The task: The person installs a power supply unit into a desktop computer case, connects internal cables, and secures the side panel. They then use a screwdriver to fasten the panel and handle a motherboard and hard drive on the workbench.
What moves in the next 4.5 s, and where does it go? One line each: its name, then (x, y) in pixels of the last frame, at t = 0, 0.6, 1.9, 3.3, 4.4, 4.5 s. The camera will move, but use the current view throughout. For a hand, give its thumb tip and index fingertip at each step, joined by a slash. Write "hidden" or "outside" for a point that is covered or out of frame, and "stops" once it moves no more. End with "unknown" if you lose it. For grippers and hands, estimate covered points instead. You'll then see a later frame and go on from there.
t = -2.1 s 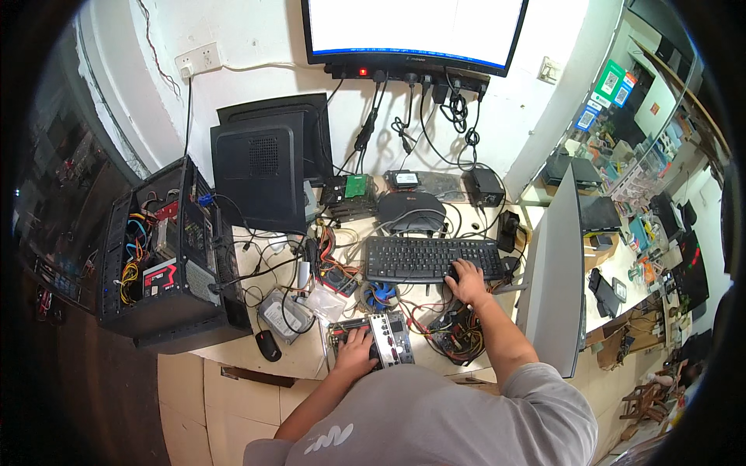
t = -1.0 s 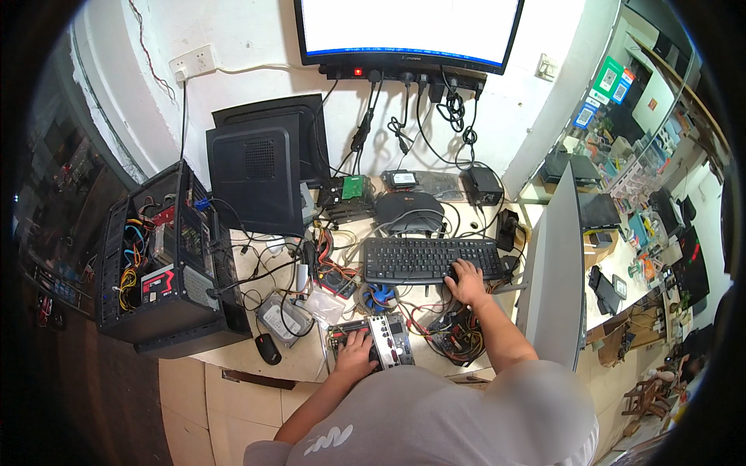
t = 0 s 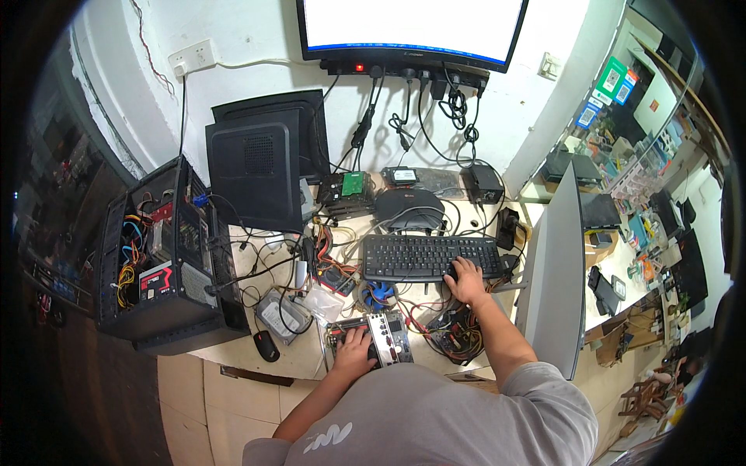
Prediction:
left hand: (375, 362)/(371, 335) (375, 362)/(371, 335) (373, 364)/(369, 337) (375, 362)/(371, 335) (320, 399)/(309, 387) (315, 415)/(305, 406)
right hand: (446, 277)/(454, 262) (447, 277)/(456, 261) (436, 261)/(444, 247) (439, 273)/(451, 260) (416, 342)/(419, 329) (412, 359)/(413, 350)

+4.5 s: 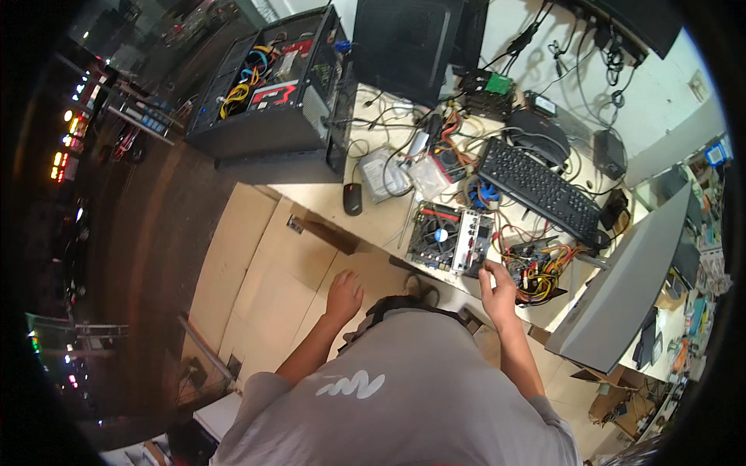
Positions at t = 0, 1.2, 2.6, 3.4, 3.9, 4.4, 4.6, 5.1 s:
left hand: (362, 287)/(358, 273) (272, 266)/(270, 263) (234, 113)/(232, 100) (231, 115)/(229, 110) stops
right hand: (483, 272)/(488, 264) (340, 247)/(342, 243) (282, 100)/(280, 89) (271, 108)/(272, 98) (273, 111)/(272, 99) (279, 114)/(278, 101) (281, 113)/(280, 101) (284, 110)/(285, 99)

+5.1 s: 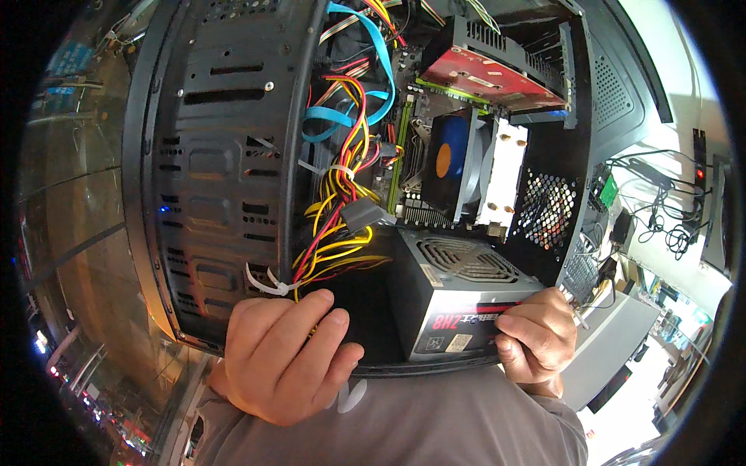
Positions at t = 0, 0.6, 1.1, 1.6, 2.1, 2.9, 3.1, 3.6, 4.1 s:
black vented computer side panel: (620, 87) (620, 87) (620, 87) (620, 87) (620, 87) (620, 87) (581, 91) (587, 92) hidden
left hand: (357, 349)/(339, 313) (352, 341)/(335, 308) (324, 341)/(282, 305) (323, 302)/(310, 285) (280, 287)/(278, 266) (277, 294)/(283, 280) (281, 298)/(283, 283) (286, 297)/(286, 283) (314, 290)/(304, 281)
right hand: (493, 337)/(501, 319) (488, 338)/(496, 321) (493, 334)/(500, 320) (497, 317)/(504, 309) (490, 330)/(505, 324) (625, 130)/(634, 120) (615, 73)/(626, 64) (613, 52)/(620, 52) unknown

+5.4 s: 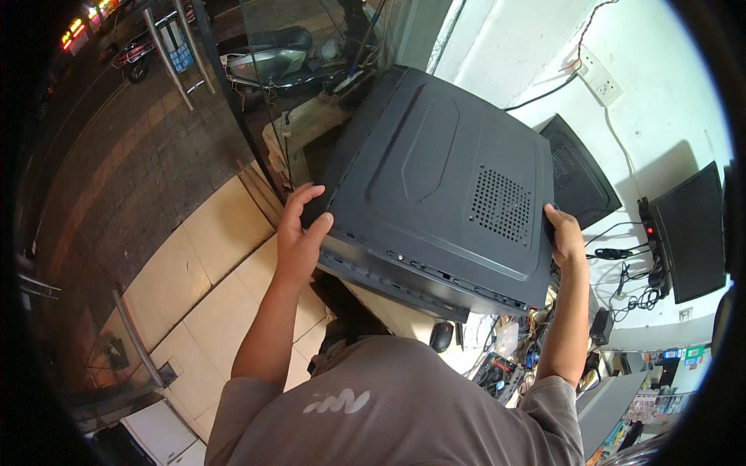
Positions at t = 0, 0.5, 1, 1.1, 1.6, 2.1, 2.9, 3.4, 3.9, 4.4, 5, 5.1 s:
black vented computer side panel: (441, 181) (441, 187) (442, 186) (443, 187) (443, 189) (443, 196) (444, 199) (445, 199) (473, 189) stops
left hand: (327, 217)/(322, 189) (331, 194)/(317, 162) (379, 123)/(356, 111) (378, 123)/(359, 112) (374, 123)/(357, 112) (388, 128)/(374, 114) (366, 155)/(347, 132) (369, 169)/(363, 142) (415, 197)/(414, 178) (404, 196)/(407, 177) (414, 209)/(417, 190) (415, 210)/(419, 192)
right hand: (550, 203)/(536, 210) (542, 206)/(542, 230) (539, 205)/(539, 222) (541, 205)/(537, 220) (544, 208)/(539, 219) (542, 208)/(541, 219) (542, 215)/(535, 230) (529, 329)/(520, 331) (469, 352)/(466, 349) (507, 332)/(509, 331) (502, 312)/(506, 317) (503, 311)/(505, 316)

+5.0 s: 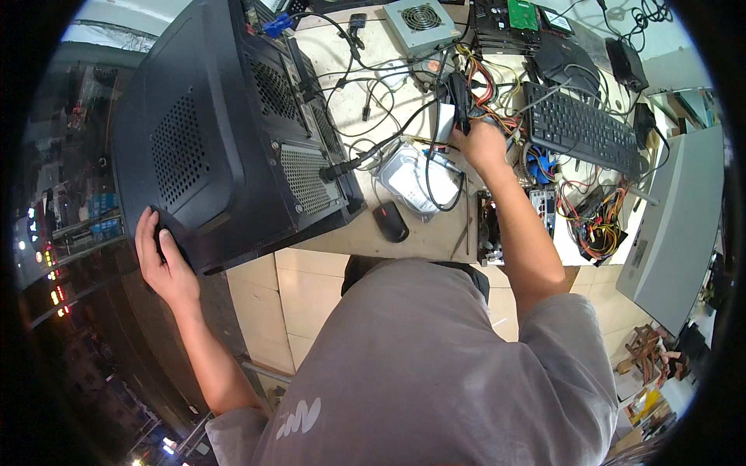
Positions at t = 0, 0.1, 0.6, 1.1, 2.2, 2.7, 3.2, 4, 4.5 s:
long black-handled screwdriver: (465, 142) (467, 139) (517, 133) (514, 194) (555, 209) (570, 217) (638, 249) (560, 231) (418, 227)
right hand: (459, 132)/(474, 132) (461, 128)/(472, 131) (514, 104)/(517, 116) (496, 174)/(495, 192) (583, 210)/(562, 202) (590, 213)/(571, 208) (679, 262)/(664, 250) (616, 204)/(592, 203) (541, 183)/(530, 188)

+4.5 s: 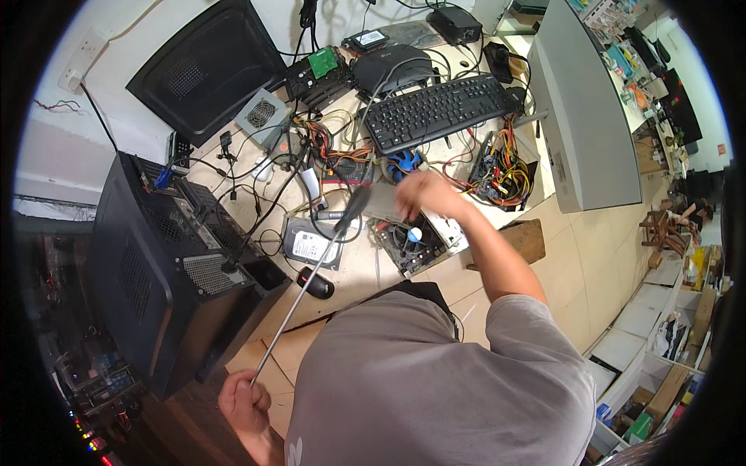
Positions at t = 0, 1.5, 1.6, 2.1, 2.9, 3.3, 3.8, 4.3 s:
long black-handled screwdriver: (312, 276) (295, 342) (269, 376) (182, 193) (249, 207) (249, 216) (277, 250) (454, 221)
left hand: (241, 379)/(252, 375) (257, 423)/(267, 419) (244, 420)/(254, 415) (200, 385)/(192, 376) (185, 349)/(175, 332) (186, 344)/(175, 329) (183, 396)/(178, 388) (185, 413)/(187, 408)
right hand: (407, 182)/(403, 192) (277, 313)/(282, 334) (269, 339)/(288, 361) (162, 201)/(172, 167) (190, 178)/(206, 157) (194, 190)/(210, 167) (199, 214)/(225, 156) (473, 194)/(426, 181)

